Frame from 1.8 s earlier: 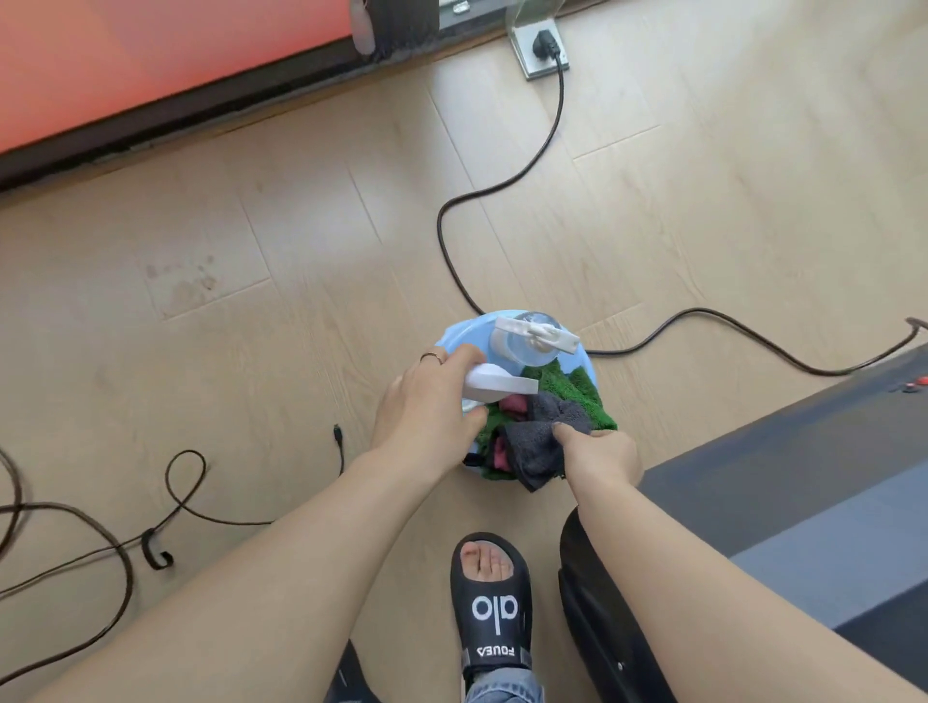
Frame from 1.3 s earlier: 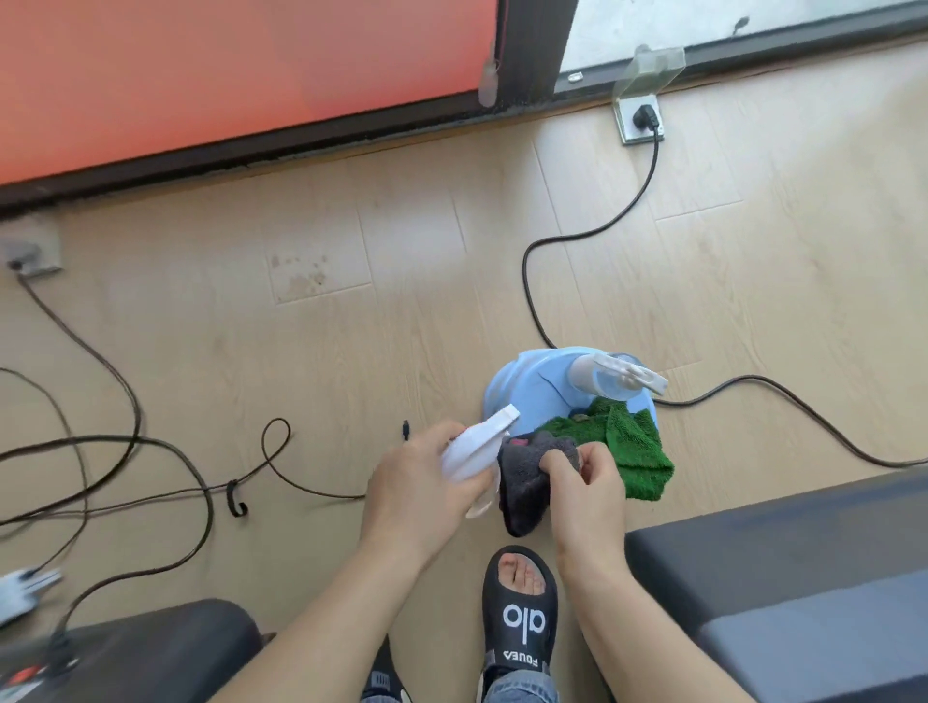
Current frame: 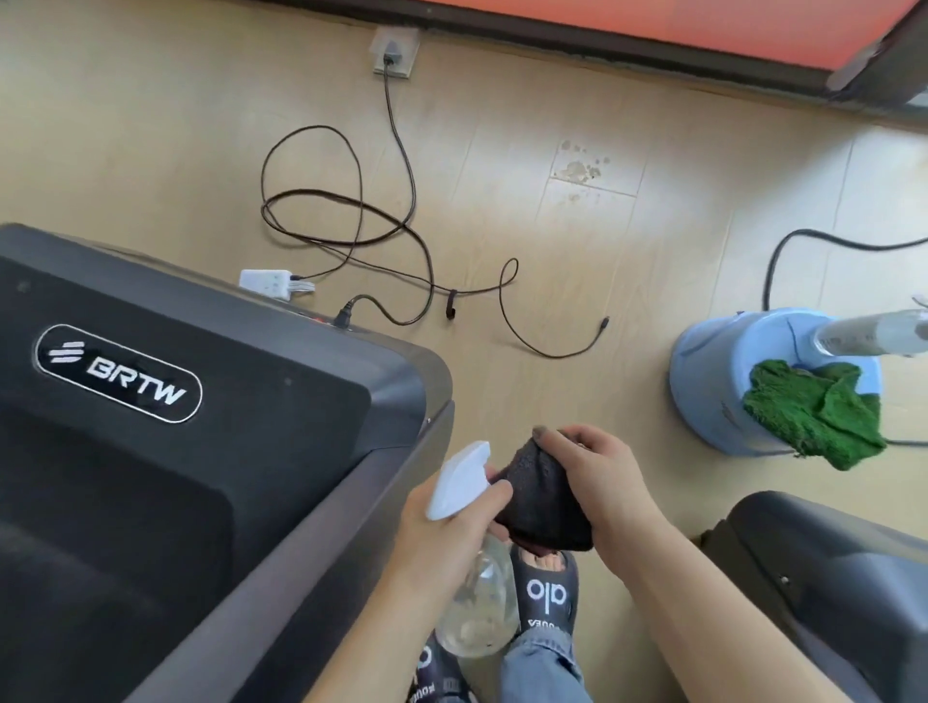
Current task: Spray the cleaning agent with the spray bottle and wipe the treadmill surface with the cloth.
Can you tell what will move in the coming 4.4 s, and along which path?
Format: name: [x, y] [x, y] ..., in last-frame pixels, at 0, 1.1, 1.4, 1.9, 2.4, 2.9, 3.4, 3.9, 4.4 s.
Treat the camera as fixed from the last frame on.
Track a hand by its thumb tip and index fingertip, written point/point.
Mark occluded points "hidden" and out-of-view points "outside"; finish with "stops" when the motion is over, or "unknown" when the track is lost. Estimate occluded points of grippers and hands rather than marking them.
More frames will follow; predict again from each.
clear spray bottle with white trigger: [473, 565] outside outside outside outside outside outside outside outside
dark gray cloth with pink lining: [542, 499] outside outside outside outside [233, 596] [234, 597] [203, 626] [198, 628]
left hand: [508, 487]/[508, 480] [421, 688]/[420, 695] outside outside outside outside outside outside outside
right hand: [533, 432]/[537, 449] outside outside outside outside [196, 639]/[206, 595] [193, 642]/[203, 594] [165, 691]/[180, 634] [172, 680]/[190, 624]

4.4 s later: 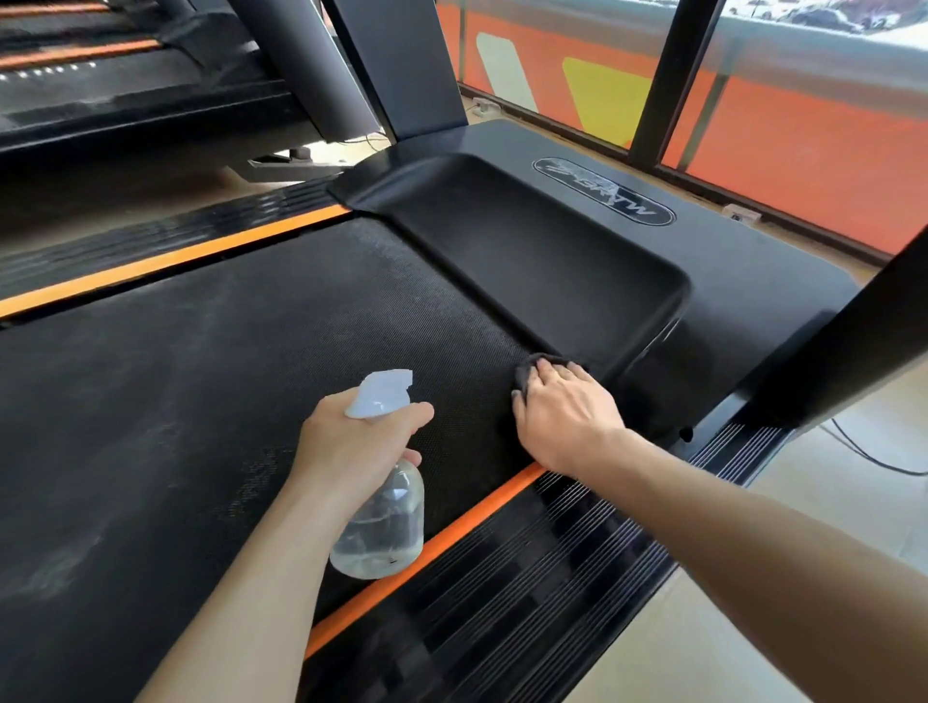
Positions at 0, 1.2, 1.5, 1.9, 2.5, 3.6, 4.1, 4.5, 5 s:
clear spray bottle with white trigger: [383, 490] [304, 646] [327, 663] [329, 667] [320, 649] [224, 673] [185, 671] [209, 651] [185, 632]
dark gray cloth with pink lining: [544, 377] [422, 498] [521, 408] [445, 475] [477, 456] [438, 499] [355, 563] [410, 517] [501, 457]
left hand: [426, 405]/[412, 416] [347, 522]/[340, 534] [342, 540]/[344, 555] [331, 553]/[336, 564] [329, 545]/[333, 540] [310, 585]/[320, 539] [281, 584]/[286, 542] [287, 572]/[296, 512] [233, 533]/[234, 551]
right hand: [519, 387]/[540, 367] [397, 544]/[402, 515] [507, 417]/[518, 402] [439, 506]/[435, 485] [472, 489]/[469, 481] [423, 519]/[436, 534] [320, 583]/[357, 602] [372, 543]/[405, 569] [474, 461]/[498, 491]

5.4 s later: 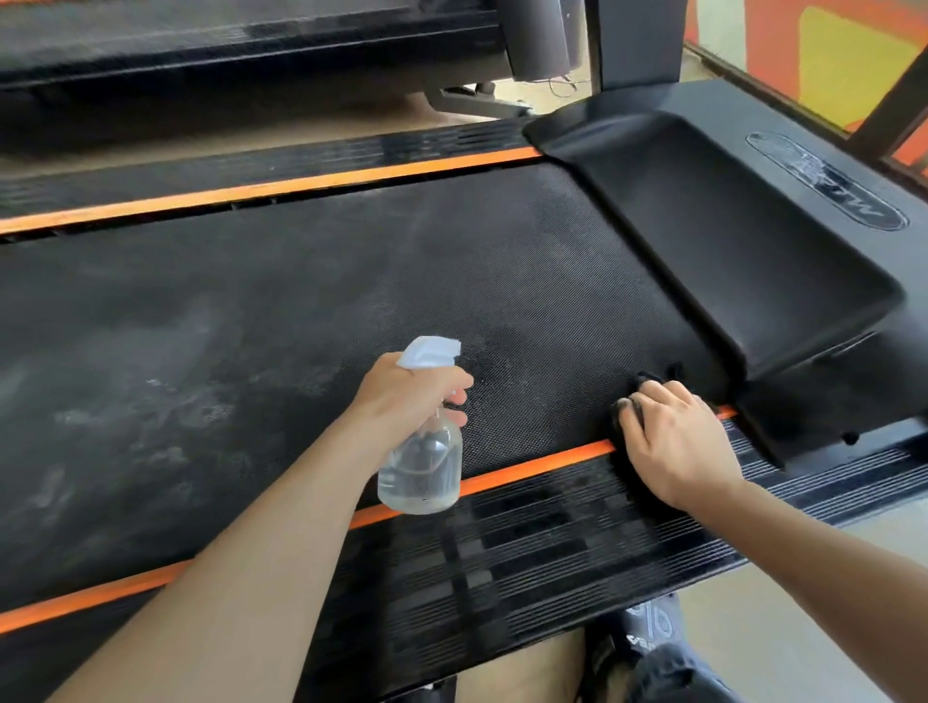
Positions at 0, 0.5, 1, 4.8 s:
clear spray bottle with white trigger: [423, 438] [390, 413] [393, 432] hidden
dark gray cloth with pink lining: [647, 401] [459, 412] [504, 406] [457, 373]
left hand: [463, 380]/[459, 381] [414, 353]/[403, 344] [408, 409]/[397, 436] unknown
right hand: [628, 399]/[637, 432] [440, 438]/[425, 416] [498, 439]/[472, 399] [422, 406]/[413, 401]

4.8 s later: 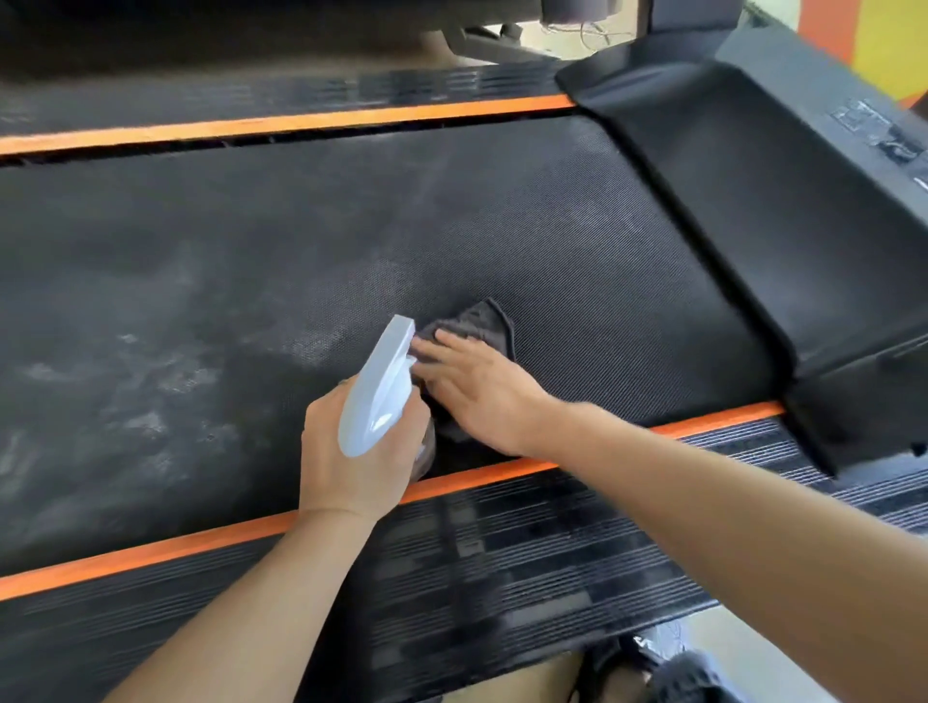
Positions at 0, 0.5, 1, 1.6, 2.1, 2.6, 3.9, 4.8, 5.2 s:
clear spray bottle with white trigger: hidden hidden [394, 410] [418, 376] [589, 405] [560, 415] [383, 412] [355, 405] [210, 446]
dark gray cloth with pink lining: [468, 348] [606, 320] [612, 339] [578, 359] [729, 367] [732, 371] [547, 358] [478, 419] [480, 418]
right hand: [427, 382]/[416, 376] [572, 328]/[565, 316] [590, 346]/[571, 323] [544, 384]/[533, 363] [737, 370]/[709, 344] [748, 369]/[733, 397] [522, 385]/[502, 365] [432, 455]/[443, 458] [461, 415]/[478, 425]

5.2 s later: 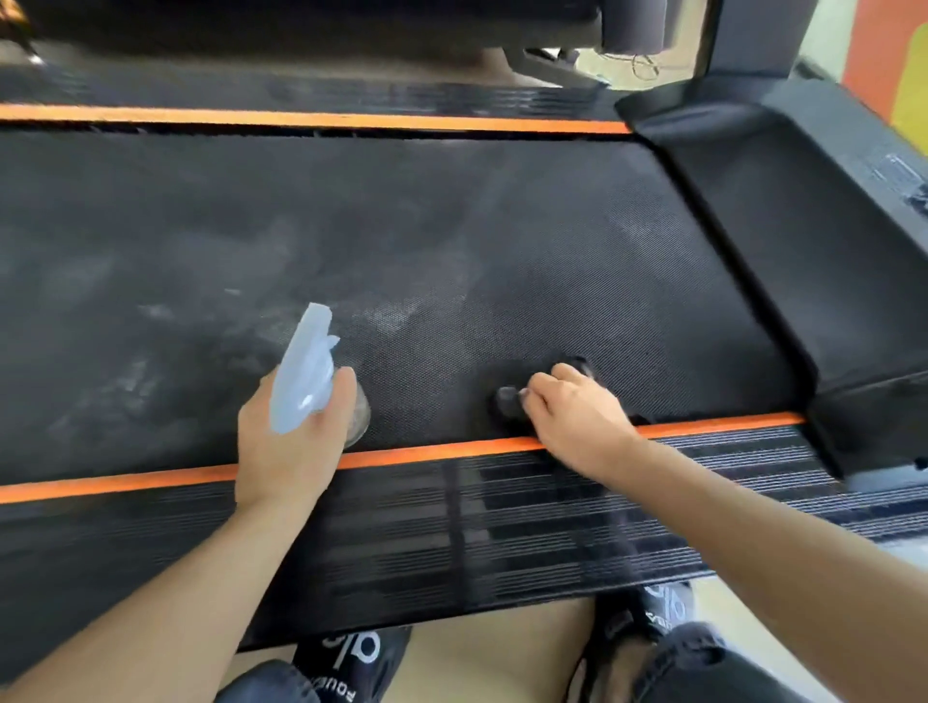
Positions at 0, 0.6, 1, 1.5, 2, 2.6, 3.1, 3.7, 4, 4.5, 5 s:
clear spray bottle with white trigger: [322, 386] [326, 382] [327, 382] [339, 353] [358, 383] [379, 337] [277, 368] [277, 346] [241, 359] [240, 351] [237, 351]
dark gray cloth with pink lining: [539, 394] [501, 393] [574, 387] [498, 374] [533, 375] [534, 374] [536, 372] [529, 369] [391, 367] [412, 289] [428, 255]
left hand: [337, 372]/[329, 379] [340, 363]/[327, 365] [340, 366]/[329, 372] [355, 348]/[341, 304] [410, 322]/[403, 344] [420, 276]/[406, 300] [319, 306]/[304, 327] [310, 278]/[298, 298] [277, 339]/[253, 337] [270, 340]/[257, 353] [265, 336]/[256, 357]
right hand: [523, 390]/[535, 401] [480, 383]/[494, 400] [571, 376]/[583, 403] [482, 344]/[500, 365] [515, 335]/[527, 353] [518, 337]/[528, 355] [518, 336]/[529, 356] [511, 324]/[522, 346] [347, 374]/[371, 376] [376, 290]/[395, 302] [396, 234]/[415, 245]

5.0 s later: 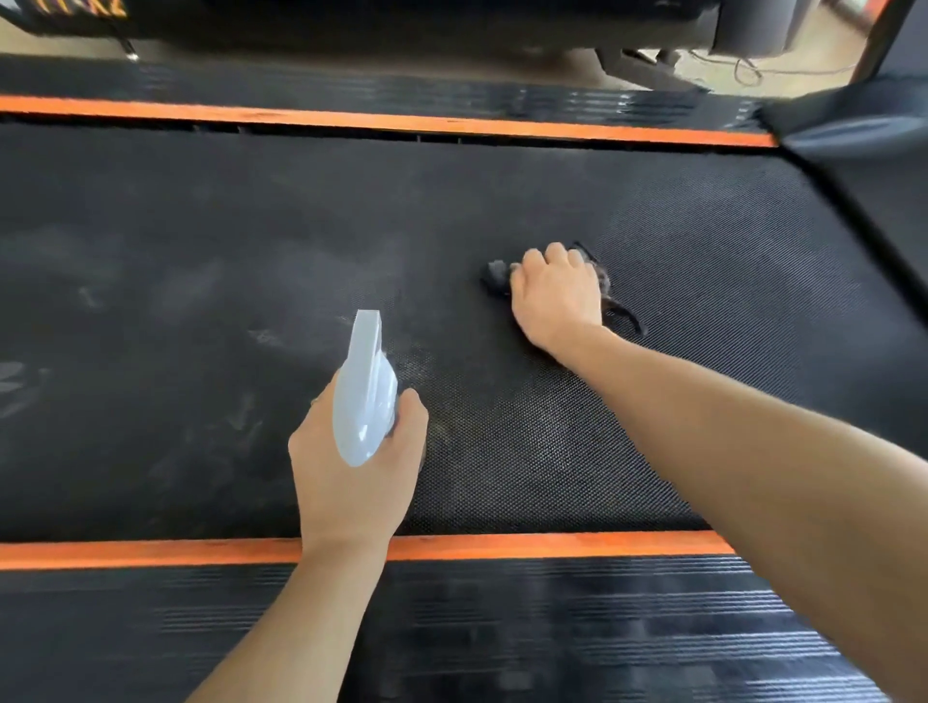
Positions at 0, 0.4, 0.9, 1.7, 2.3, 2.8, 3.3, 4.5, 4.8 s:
clear spray bottle with white trigger: [373, 406] [375, 405] [374, 405] [375, 404] [374, 402] [181, 404] [225, 438] [246, 556] [226, 565]
dark gray cloth with pink lining: [555, 286] [486, 376] [598, 298] [541, 435] [474, 437] [434, 437] [512, 465] [619, 398] [565, 404]
left hand: [406, 390]/[392, 413] [402, 385]/[389, 410] [401, 384]/[386, 402] [403, 387]/[384, 390] [401, 389]/[390, 407] [187, 351]/[203, 377] [263, 378]/[263, 355] [296, 439]/[299, 489] [288, 450]/[279, 505]
right hand: [524, 260]/[539, 273] [437, 411]/[453, 403] [570, 330]/[570, 311] [549, 487]/[511, 445] [474, 484]/[439, 442] [429, 479]/[404, 434] [545, 536]/[503, 485] [573, 413]/[598, 379] [512, 412]/[518, 389]

